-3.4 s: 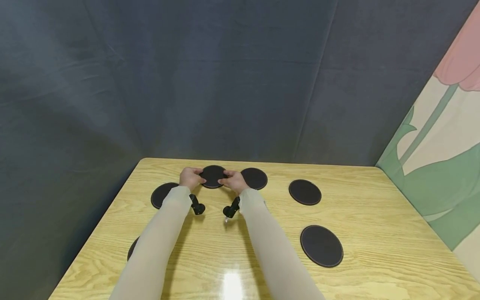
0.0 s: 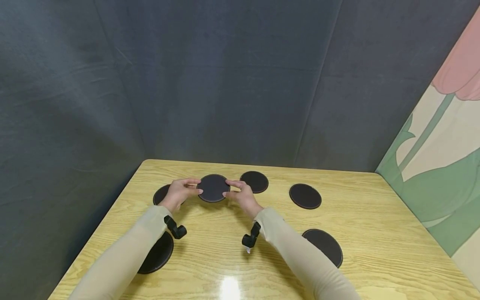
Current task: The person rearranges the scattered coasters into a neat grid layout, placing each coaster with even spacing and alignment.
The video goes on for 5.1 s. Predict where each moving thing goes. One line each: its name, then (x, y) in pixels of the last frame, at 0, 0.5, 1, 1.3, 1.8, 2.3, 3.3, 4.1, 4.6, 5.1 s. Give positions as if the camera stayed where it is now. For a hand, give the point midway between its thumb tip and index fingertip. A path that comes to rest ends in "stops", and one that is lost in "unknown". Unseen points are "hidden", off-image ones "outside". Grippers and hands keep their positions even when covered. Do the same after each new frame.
left hand: (207, 186) (205, 188) (205, 188) (205, 189) (206, 190) (207, 192) (208, 195) (208, 193) (219, 180) (231, 170)
right hand: (230, 187) (228, 189) (229, 190) (228, 189) (228, 189) (230, 190) (230, 195) (231, 193) (236, 180) (256, 166)

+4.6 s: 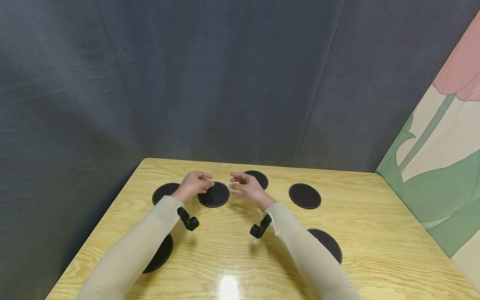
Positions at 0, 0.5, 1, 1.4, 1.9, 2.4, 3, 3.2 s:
left hand: (218, 180) (231, 169) (242, 169) (245, 174) (246, 177) stops
right hand: (236, 179) (256, 166) (272, 167) (273, 172) (274, 175) (273, 176) stops

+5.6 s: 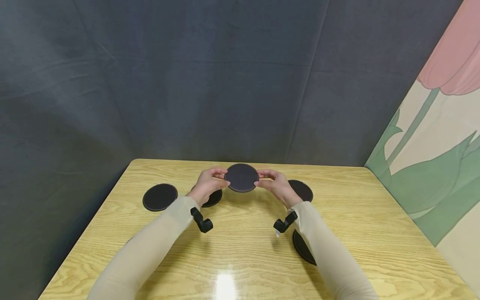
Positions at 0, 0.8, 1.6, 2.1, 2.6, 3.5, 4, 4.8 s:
round black coaster: (241, 178) (240, 187) (240, 191) stops
left hand: (235, 178) (234, 186) (234, 192) stops
right hand: (261, 177) (259, 187) (257, 191) (257, 193) stops

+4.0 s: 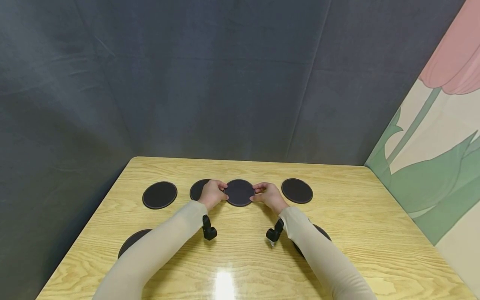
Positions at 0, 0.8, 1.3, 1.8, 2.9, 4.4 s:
left hand: (233, 193) (233, 193) (233, 193) (234, 192) (239, 174) (283, 176)
right hand: (257, 194) (256, 194) (257, 194) (257, 192) (265, 176) (319, 178)

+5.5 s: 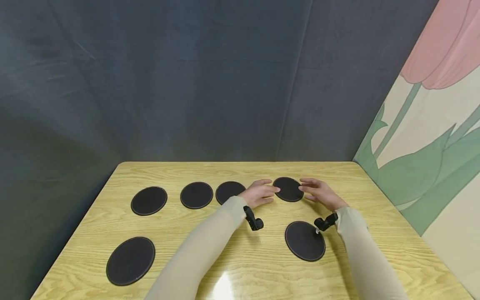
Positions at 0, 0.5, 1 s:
round black coaster: (288, 189) (287, 189) (279, 184)
left hand: (281, 185) (282, 185) (272, 181)

